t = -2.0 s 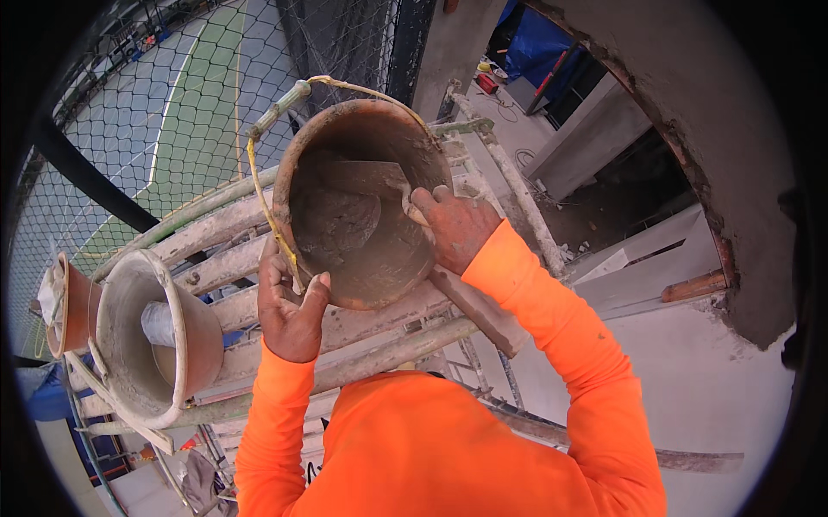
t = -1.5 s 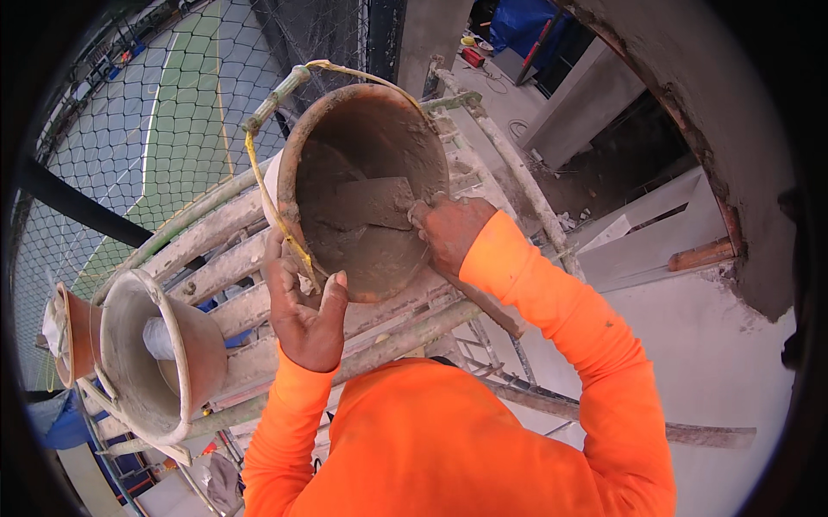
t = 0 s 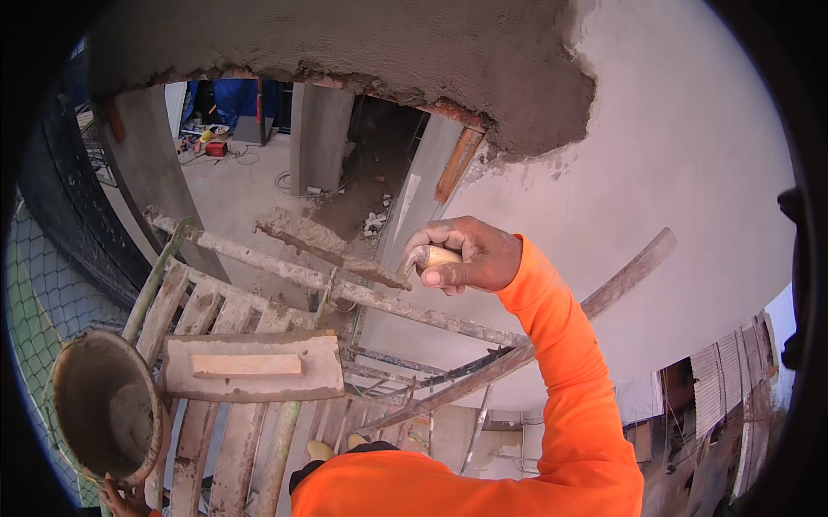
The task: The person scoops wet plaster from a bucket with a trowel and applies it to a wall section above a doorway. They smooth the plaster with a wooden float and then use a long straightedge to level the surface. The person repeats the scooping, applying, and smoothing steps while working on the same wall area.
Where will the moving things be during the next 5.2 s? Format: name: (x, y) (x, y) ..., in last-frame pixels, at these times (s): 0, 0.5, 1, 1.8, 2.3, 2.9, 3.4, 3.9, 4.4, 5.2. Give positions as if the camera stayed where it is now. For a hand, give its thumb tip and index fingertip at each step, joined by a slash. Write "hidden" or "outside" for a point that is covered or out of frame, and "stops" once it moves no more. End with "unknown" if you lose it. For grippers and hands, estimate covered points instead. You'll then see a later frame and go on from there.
brown plaster bucket with yellow handle: (110, 407) (109, 412) (111, 422) (107, 419) (110, 423) (111, 419) (127, 416) (132, 413) (136, 403) (125, 395)
wooden-handled trowel: (375, 268) (511, 162) (519, 86) (557, 104) (486, 79) (542, 31) (163, 336) (204, 393) (213, 380) (454, 133)
left hand: (126, 476)/(100, 466) (108, 476)/(98, 469) (112, 488)/(106, 479) (124, 482)/(99, 473) (118, 489)/(106, 481) (123, 486)/(113, 481) (155, 478)/(129, 471) (177, 472)/(133, 464) (147, 481)/(125, 472) (119, 463)/(103, 466)
right hand: (429, 270)/(417, 252) (527, 189)/(537, 187) (560, 113)/(552, 103) (562, 134)/(570, 134) (525, 98)/(516, 88) (553, 62)/(560, 55) (174, 356)/(160, 351) (189, 414)/(187, 397) (223, 380)/(220, 358) (476, 156)/(484, 152)

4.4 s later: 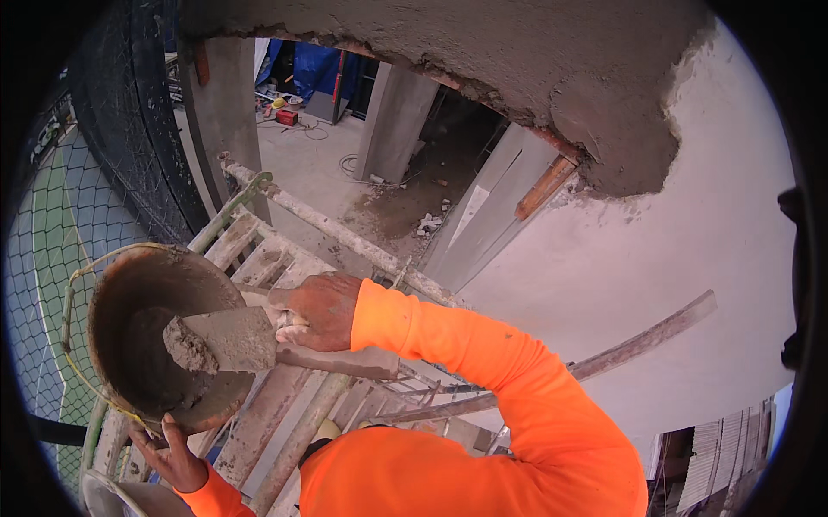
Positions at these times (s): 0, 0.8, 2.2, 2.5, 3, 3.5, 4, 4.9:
brown plaster bucket with yellow handle: (175, 339) (159, 328) (157, 341) (158, 344) (161, 345) (163, 334) (128, 347) (137, 344)
wooden-handled trowel: (256, 335) (555, 159) (611, 116) (566, 81) (504, 21) (177, 306) (147, 313) (147, 313)
left hand: (162, 420)/(139, 405) (132, 395)/(110, 392) (158, 428)/(135, 409) (161, 437)/(141, 419) (149, 433)/(129, 426) (139, 401)/(121, 391) (97, 406)/(101, 400) (212, 412)/(201, 413)
right hand: (293, 336)/(293, 314) (567, 185)/(574, 183) (645, 123)/(638, 116) (605, 82)/(589, 72) (543, 25)/(532, 18) (185, 290)/(185, 277) (362, 388)/(354, 375) (427, 386)/(433, 383)

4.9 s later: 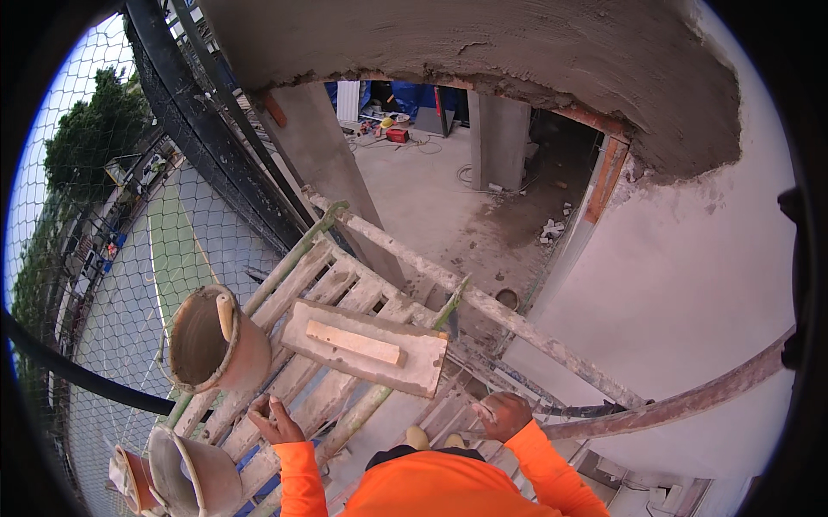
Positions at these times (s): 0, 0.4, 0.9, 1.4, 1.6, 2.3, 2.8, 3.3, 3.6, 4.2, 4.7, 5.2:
long pale wooden straightedge: hidden hidden hidden hidden hidden hidden hidden outside outside outside hidden (118, 435)
left hand: (270, 400)/(264, 400) (371, 407)/(359, 396) (368, 398)/(352, 390) (347, 338)/(333, 345) (347, 332)/(334, 344) (348, 353)/(330, 352) (405, 427)/(399, 419) (359, 466)/(351, 459) outside outside outside outside/(229, 499)
right hand: (476, 410)/(485, 407) (511, 447)/(512, 441) (509, 458)/(520, 452) (502, 438)/(512, 428) (503, 446)/(513, 434) (526, 445)/(532, 445) (513, 477)/(518, 474) (505, 451)/(513, 444) (474, 426)/(482, 418) (435, 447)/(439, 438) (367, 488)/(376, 479) outside/(111, 396)

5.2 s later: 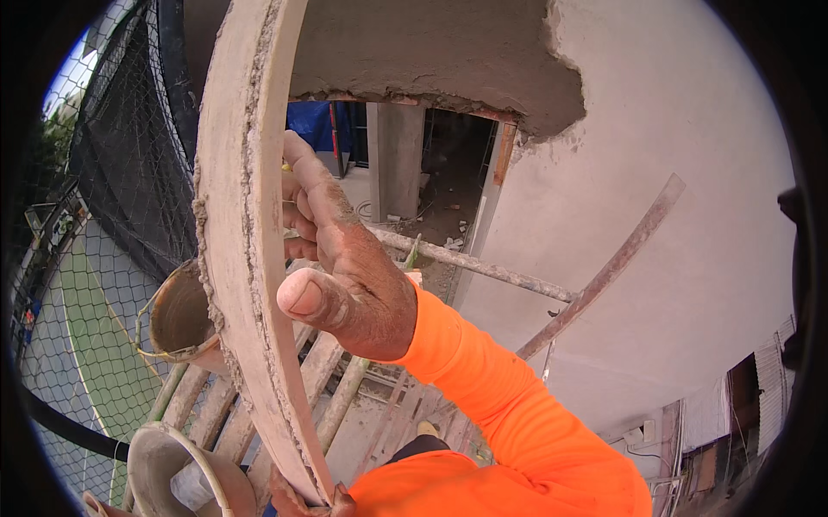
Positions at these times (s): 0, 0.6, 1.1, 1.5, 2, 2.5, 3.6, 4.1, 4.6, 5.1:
long pale wooden straightedge: (243, 220) (576, 190) (537, 153) (513, 141) (480, 111) (481, 104) (480, 95) (516, 102) (477, 88) (447, 99)
left hand: (331, 487)/(269, 464) (358, 358)/(352, 306) (468, 172)/(462, 181) (434, 127)/(434, 136) (423, 100)/(421, 108) (419, 92)/(417, 102) (406, 84)/(405, 95) (385, 78)/(381, 86) (376, 75)/(374, 85) (346, 92)/(345, 103)
right hand: (299, 313)/(287, 156) (608, 156)/(596, 153) (555, 144)/(552, 150) (598, 175)/(622, 165) (628, 174)/(628, 158) (628, 182)/(626, 164) (625, 165)/(622, 148) (617, 153)/(614, 134) (610, 151)/(606, 130) (584, 149)/(577, 134)

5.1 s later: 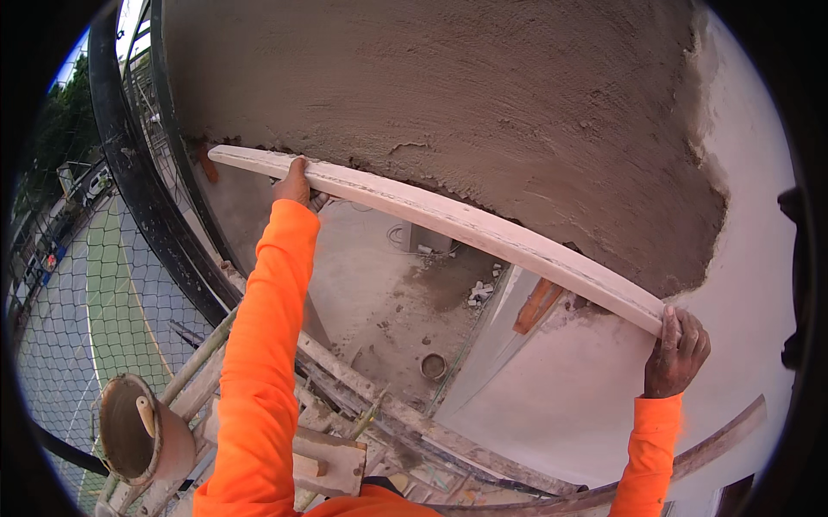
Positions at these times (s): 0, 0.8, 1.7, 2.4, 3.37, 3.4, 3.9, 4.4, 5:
long pale wooden straightedge: (440, 215) (490, 248) (473, 209) (481, 158) (456, 223) (456, 224) (443, 195) (456, 182) (469, 123)
left hand: (300, 154)/(308, 166) (312, 168)/(318, 176) (326, 140)/(324, 150) (294, 99)/(294, 110) (352, 169)/(357, 180) (354, 170)/(360, 181) (335, 148)/(336, 161) (310, 129)/(315, 144) (276, 89)/(282, 98)
right hand: (670, 326)/(672, 305) (677, 342)/(685, 322) (681, 334)/(697, 314) (691, 287)/(708, 253) (696, 347)/(710, 324) (698, 349)/(711, 327) (694, 335)/(707, 313) (688, 312)/(702, 281) (689, 248)/(701, 205)

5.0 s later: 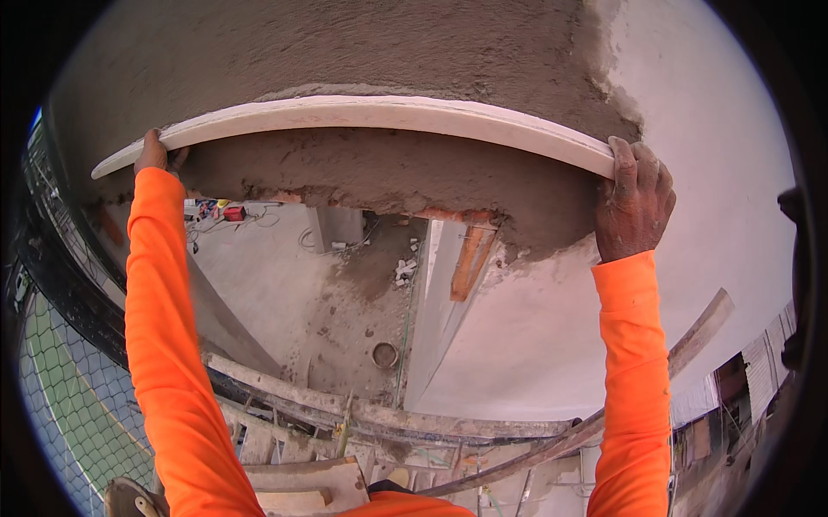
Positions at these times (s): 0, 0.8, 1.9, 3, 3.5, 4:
long pale wooden straightedge: (356, 111) (343, 164) (332, 181) (326, 90) (261, 386) (227, 508)
left hand: (157, 128)/(164, 136) (183, 151)/(192, 162) (186, 165)/(193, 177) (124, 108)/(136, 118) (72, 264)/(87, 255) unknown
right hand: (609, 178)/(614, 136) (620, 222)/(623, 186) (604, 243)/(609, 214) (638, 207)/(650, 176) (508, 436)/(530, 422) (473, 481)/(493, 463)

